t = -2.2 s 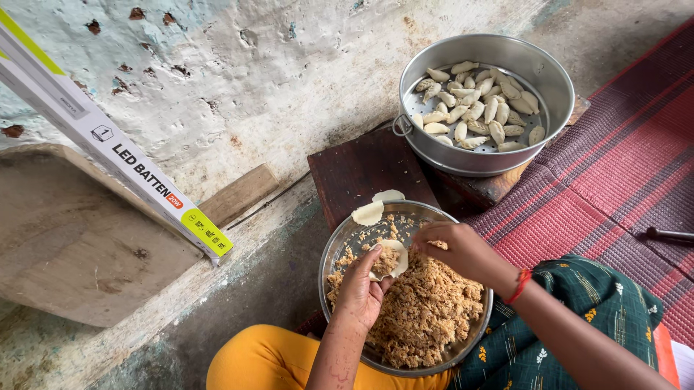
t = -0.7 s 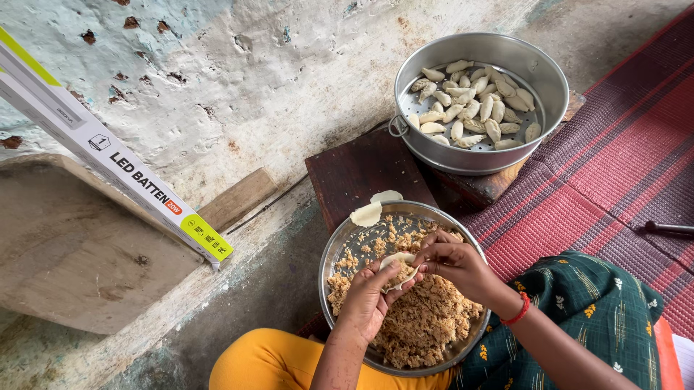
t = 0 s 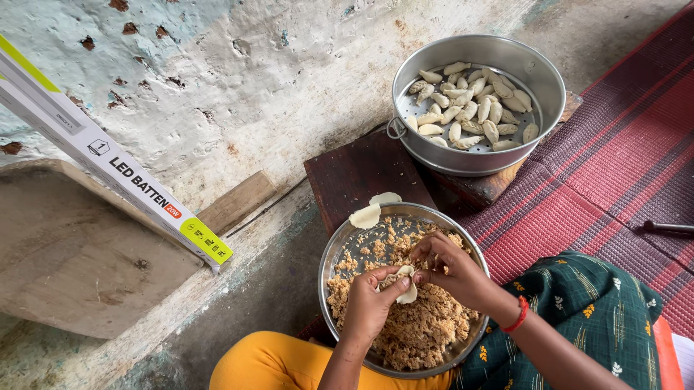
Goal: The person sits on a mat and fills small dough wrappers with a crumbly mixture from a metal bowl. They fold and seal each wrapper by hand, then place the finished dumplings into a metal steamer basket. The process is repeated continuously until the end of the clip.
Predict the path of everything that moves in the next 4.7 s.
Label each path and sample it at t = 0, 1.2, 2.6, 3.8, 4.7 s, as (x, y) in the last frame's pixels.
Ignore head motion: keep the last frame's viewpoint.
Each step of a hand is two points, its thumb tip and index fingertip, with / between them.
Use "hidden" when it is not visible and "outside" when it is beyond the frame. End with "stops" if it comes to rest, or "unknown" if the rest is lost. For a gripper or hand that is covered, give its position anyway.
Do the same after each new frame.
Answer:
left hand: (408, 281)/(407, 271) (405, 283)/(414, 277) (404, 284)/(417, 281) (407, 291)/(405, 256) (404, 292)/(402, 259)
right hand: (415, 276)/(417, 266) (417, 282)/(415, 274) (418, 293)/(412, 282) (413, 301)/(409, 286) (411, 306)/(405, 288)

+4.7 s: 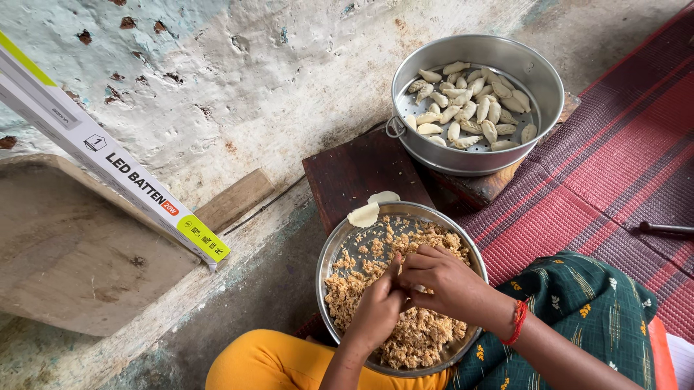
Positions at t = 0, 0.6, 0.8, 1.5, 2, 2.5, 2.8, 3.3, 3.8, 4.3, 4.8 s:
white dough wrapper (dumpling): hidden (395, 295) hidden hidden hidden (405, 282) (431, 173) (427, 85) stops
white dough wrapper (dumpling): (363, 214) (363, 214) (363, 214) (363, 214) (363, 214) (363, 214) (363, 214) (363, 214) (365, 198) (345, 264) (335, 261)
left hand: (403, 290)/(401, 257) (374, 259)/(396, 261) (365, 259)/(389, 254) (353, 254)/(396, 253) (354, 254)/(401, 255) (345, 256)/(398, 249) (330, 258)/(382, 247) (332, 259)/(384, 250) (310, 264)/(358, 255) (330, 247)/(346, 240) (320, 245)/(336, 247)
right hand: (410, 304)/(405, 286) (407, 303)/(403, 285) (405, 305)/(401, 286) (399, 306)/(396, 284) (396, 300)/(396, 286) (411, 298)/(401, 271) (448, 176)/(445, 173) (382, 199)/(394, 198) (366, 194)/(366, 194) (397, 227)/(405, 225) (343, 296)/(338, 268)

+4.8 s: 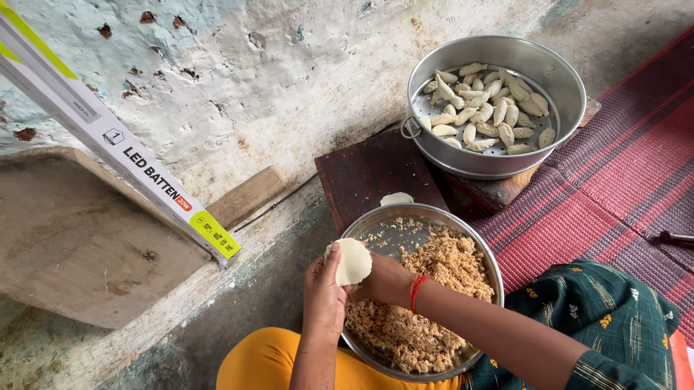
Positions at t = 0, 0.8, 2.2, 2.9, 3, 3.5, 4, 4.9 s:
white dough wrapper (dumpling): (349, 262) (349, 257) (399, 266) (397, 271) (399, 272) (404, 270) (398, 281) (405, 273)
left hand: (334, 246)/(350, 248) (333, 246)/(343, 242) (384, 252)/(391, 251) (398, 260)/(402, 254) (397, 261)/(401, 254) (385, 256)/(395, 258) (387, 260)/(396, 267) (406, 267)/(411, 257)
right hand: (354, 297)/(349, 269) (382, 259)/(381, 259) (428, 235)/(418, 232) (411, 272)/(407, 262) (415, 271)/(410, 262) (425, 262)/(423, 249) (401, 283)/(398, 275) (427, 269)/(424, 268)

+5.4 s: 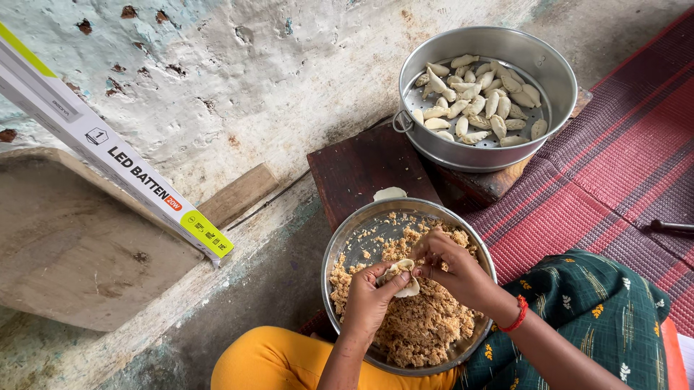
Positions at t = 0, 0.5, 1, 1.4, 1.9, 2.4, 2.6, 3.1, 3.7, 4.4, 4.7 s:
left hand: (407, 276)/(410, 266) (401, 274)/(405, 269) (413, 289)/(416, 280) (402, 274)/(411, 266) (411, 289)/(416, 291) (403, 281)/(415, 279) (409, 284)/(419, 277) (399, 285)/(397, 254) (405, 286)/(407, 259) (397, 285)/(398, 257) (401, 280)/(392, 251)
right hand: (416, 273)/(415, 263) (419, 281)/(412, 267) (421, 285)/(417, 275) (419, 290)/(412, 266) (419, 288)/(414, 277) (419, 296)/(413, 279) (419, 294)/(413, 275) (417, 294)/(416, 279) (416, 294)/(407, 276) stops

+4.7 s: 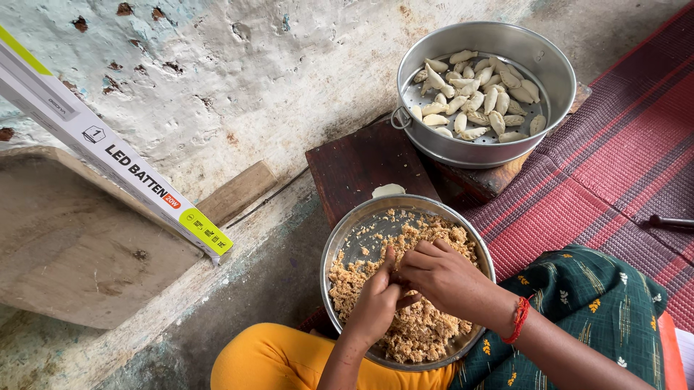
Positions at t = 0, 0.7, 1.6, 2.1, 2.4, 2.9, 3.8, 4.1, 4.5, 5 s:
white dough wrapper (dumpling): hidden (390, 259) (402, 268) (398, 260) (401, 262) (379, 257) (473, 118) stops
white dough wrapper (dumpling): (388, 191) (388, 191) (388, 191) (388, 191) (388, 191) (388, 191) (388, 191) (388, 191) (383, 188) (373, 209)
left hand: (400, 277)/(392, 248) (368, 249)/(398, 255) (384, 250)/(405, 267) (381, 249)/(402, 265) (383, 250)/(403, 269) (353, 241)/(387, 257) (314, 242)/(351, 238) (317, 248)/(354, 243) (317, 251)/(351, 246) (342, 245)/(374, 247)
right hand: (412, 291)/(405, 278) (398, 272)/(404, 262) (409, 271)/(413, 267) (408, 271)/(413, 262) (405, 271)/(414, 264) (428, 249)/(423, 239) (470, 144)/(458, 151) (389, 188)/(400, 179) (389, 188)/(395, 185) (382, 221)/(379, 207)

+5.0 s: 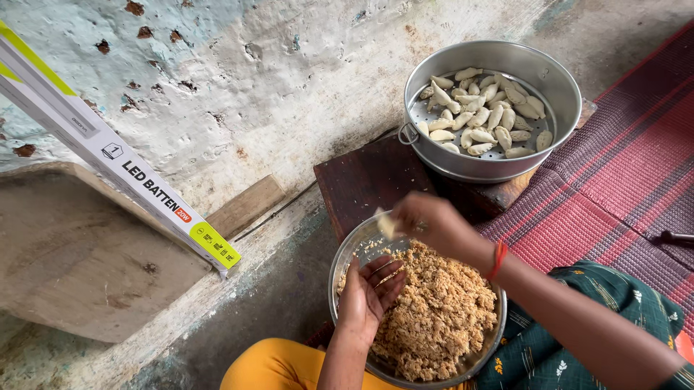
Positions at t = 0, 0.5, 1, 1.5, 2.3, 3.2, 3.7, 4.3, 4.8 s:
white dough wrapper (dumpling): (387, 225) (373, 267) (352, 260) (355, 268) (375, 279) (398, 287) (398, 282) (396, 288) (395, 292)
left hand: (354, 259)/(386, 262) (374, 270)/(376, 267) (341, 252)/(344, 246) (352, 256)/(357, 256) (359, 263)/(364, 257) (375, 268)/(388, 271) (382, 273)/(391, 272) (392, 276)/(400, 268) (402, 281)/(403, 274)
right hand: (393, 236)/(390, 222) (397, 262)/(413, 253) (356, 310)/(350, 285) (382, 271)/(384, 265) (406, 249)/(403, 228) (404, 280)/(396, 266) (419, 262)/(410, 260) (420, 285)/(413, 275) (415, 278)/(415, 281)

